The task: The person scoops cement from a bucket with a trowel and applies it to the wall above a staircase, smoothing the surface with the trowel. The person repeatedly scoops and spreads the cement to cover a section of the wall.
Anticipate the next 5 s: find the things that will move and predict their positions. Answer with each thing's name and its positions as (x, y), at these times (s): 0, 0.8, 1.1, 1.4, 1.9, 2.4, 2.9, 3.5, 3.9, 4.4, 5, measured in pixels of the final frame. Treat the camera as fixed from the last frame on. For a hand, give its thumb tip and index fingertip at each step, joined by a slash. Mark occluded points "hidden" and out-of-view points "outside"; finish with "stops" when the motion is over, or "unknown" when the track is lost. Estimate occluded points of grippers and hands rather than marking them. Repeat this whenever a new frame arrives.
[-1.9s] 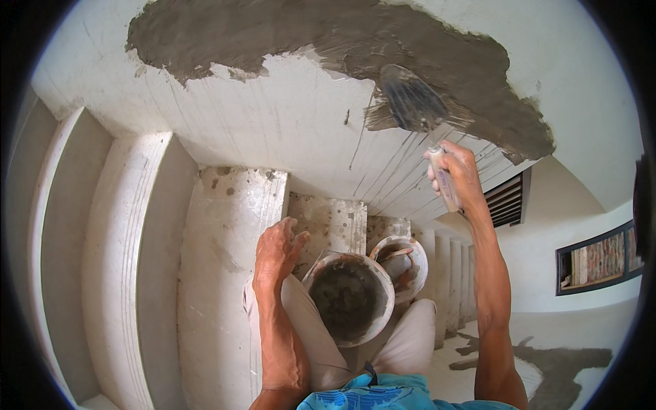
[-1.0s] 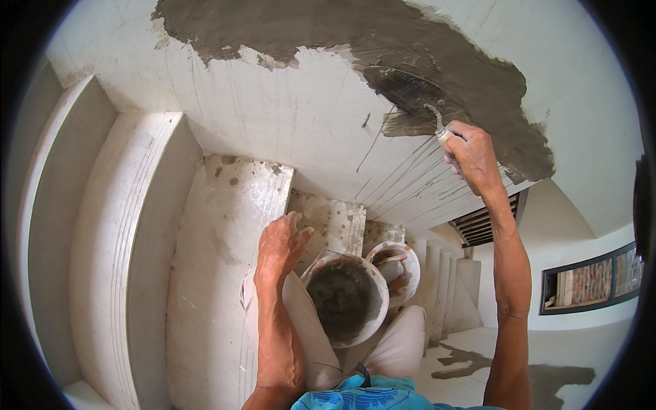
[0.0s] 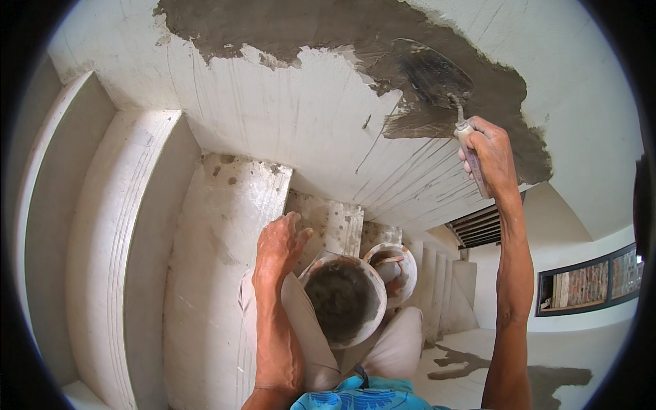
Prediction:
metal trowel with wooden handle: (447, 93) (457, 109) (449, 101) (430, 128) (426, 122) (408, 166) (456, 105) (439, 113) (438, 119) (454, 130) (455, 138)
right hand: (471, 137)/(465, 144) (474, 155)/(457, 149) (469, 143)/(453, 141) (456, 167)/(442, 165) (452, 158)/(437, 159) (442, 199)/(430, 193) (478, 156)/(478, 131) (460, 157)/(462, 135) (453, 161)/(459, 138) (467, 176)/(472, 154) (469, 180)/(472, 158)

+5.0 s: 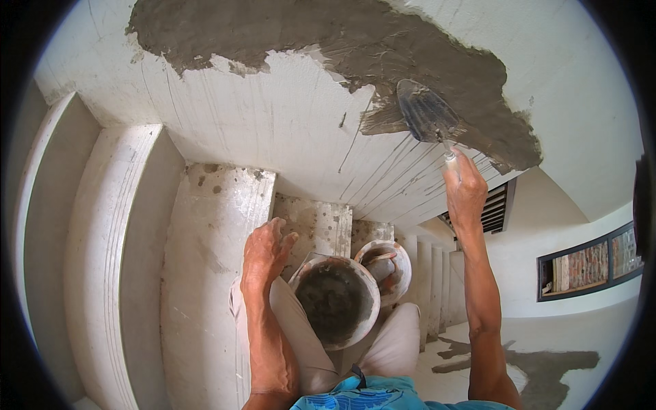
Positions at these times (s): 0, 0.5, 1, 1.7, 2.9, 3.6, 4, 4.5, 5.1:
metal trowel with wooden handle: (437, 129) (439, 135) (433, 133) (420, 127) (407, 113) (397, 116) (406, 130) (410, 132) (408, 191)
right hand: (454, 171)/(455, 148) (454, 174)/(456, 151) (448, 174)/(450, 153) (439, 164)/(439, 145) (429, 156)/(429, 132) (420, 161)/(419, 136) (424, 172)/(425, 147) (427, 176)/(430, 152) (438, 223)/(435, 206)

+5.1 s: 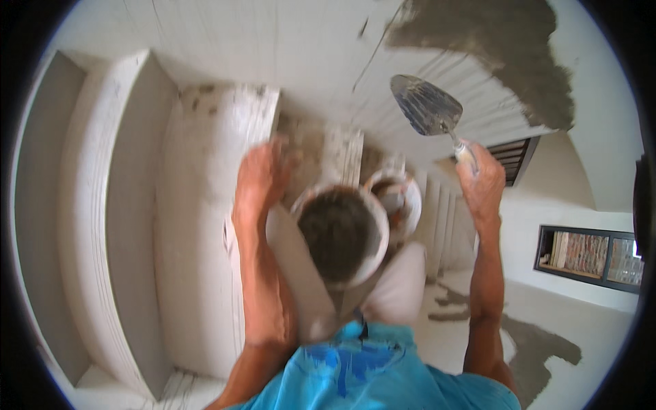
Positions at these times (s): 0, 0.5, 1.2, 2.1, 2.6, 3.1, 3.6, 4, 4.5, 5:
metal trowel with wooden handle: (439, 120) (374, 246) (359, 244) (348, 257) (349, 257) (377, 228) (389, 110) (406, 46) (392, 13) (415, 29)
left hand: (298, 156)/(283, 142) (302, 152)/(286, 140) (299, 152)/(287, 138) (303, 150)/(285, 138) (303, 151)/(285, 138) (296, 152)/(280, 142) (287, 146)/(272, 142) stops
right hand: (467, 163)/(466, 144) (411, 248)/(405, 231) (388, 241)/(388, 234) (372, 252)/(372, 245) (380, 248)/(369, 241) (411, 243)/(399, 233) (396, 156)/(386, 139) (403, 97)/(389, 74) (404, 67)/(378, 55) (440, 72)/(404, 68)

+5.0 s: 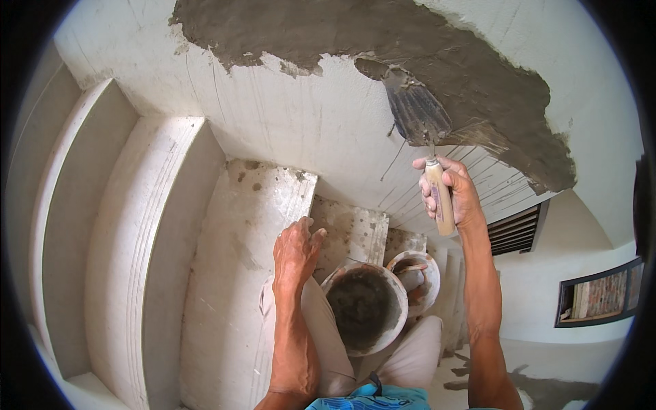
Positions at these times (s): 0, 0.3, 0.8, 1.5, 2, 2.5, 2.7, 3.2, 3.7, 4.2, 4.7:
metal trowel with wooden handle: (425, 130) (406, 124) (413, 116) (428, 130) (419, 128) (402, 121) (433, 137) (420, 124) (398, 157) (383, 114) (417, 129)
right hand: (445, 170)/(417, 165) (432, 164)/(401, 161) (439, 157)/(407, 154) (443, 171)/(416, 165) (437, 167)/(411, 163) (424, 161)/(397, 158) (444, 181)/(416, 171) (434, 167)/(406, 159) (397, 202)/(387, 193) (375, 160)/(366, 152) (406, 166)/(393, 159)

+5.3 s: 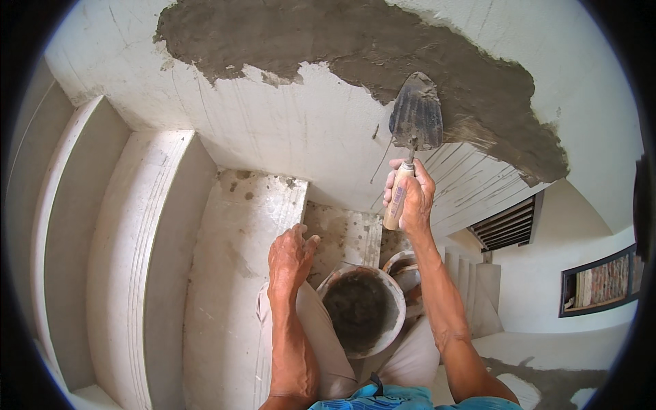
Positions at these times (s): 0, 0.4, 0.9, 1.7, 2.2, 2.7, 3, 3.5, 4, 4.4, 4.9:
metal trowel with wooden handle: (414, 134) (411, 110) (418, 142) (412, 117) (430, 125) (437, 132) (403, 104) (397, 119) (391, 125) (417, 123) (394, 114)
right hand: (403, 173)/(391, 164) (411, 152)/(395, 144) (423, 180)/(407, 172) (416, 163)/(400, 153) (425, 167)/(410, 155) (428, 168)/(413, 157) (405, 148)/(389, 140) (406, 162)/(386, 153) (400, 166)/(384, 159) (417, 161)/(402, 152) (396, 154)/(382, 147)

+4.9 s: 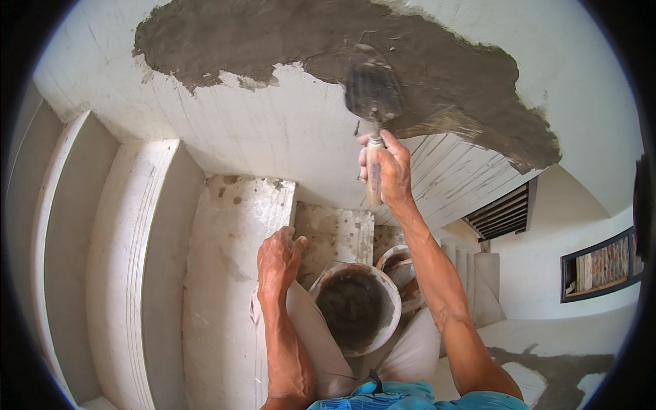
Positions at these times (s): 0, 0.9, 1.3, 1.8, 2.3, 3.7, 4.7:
metal trowel with wooden handle: (374, 110) (398, 133) (382, 130) (358, 125) (349, 125) (387, 135) (409, 129)
right hand: (378, 150)/(364, 144) (385, 167)/(373, 160) (377, 168)/(366, 162) (354, 167)/(344, 161) (346, 168)/(339, 161) (380, 177)/(373, 170) (407, 171)/(393, 163)

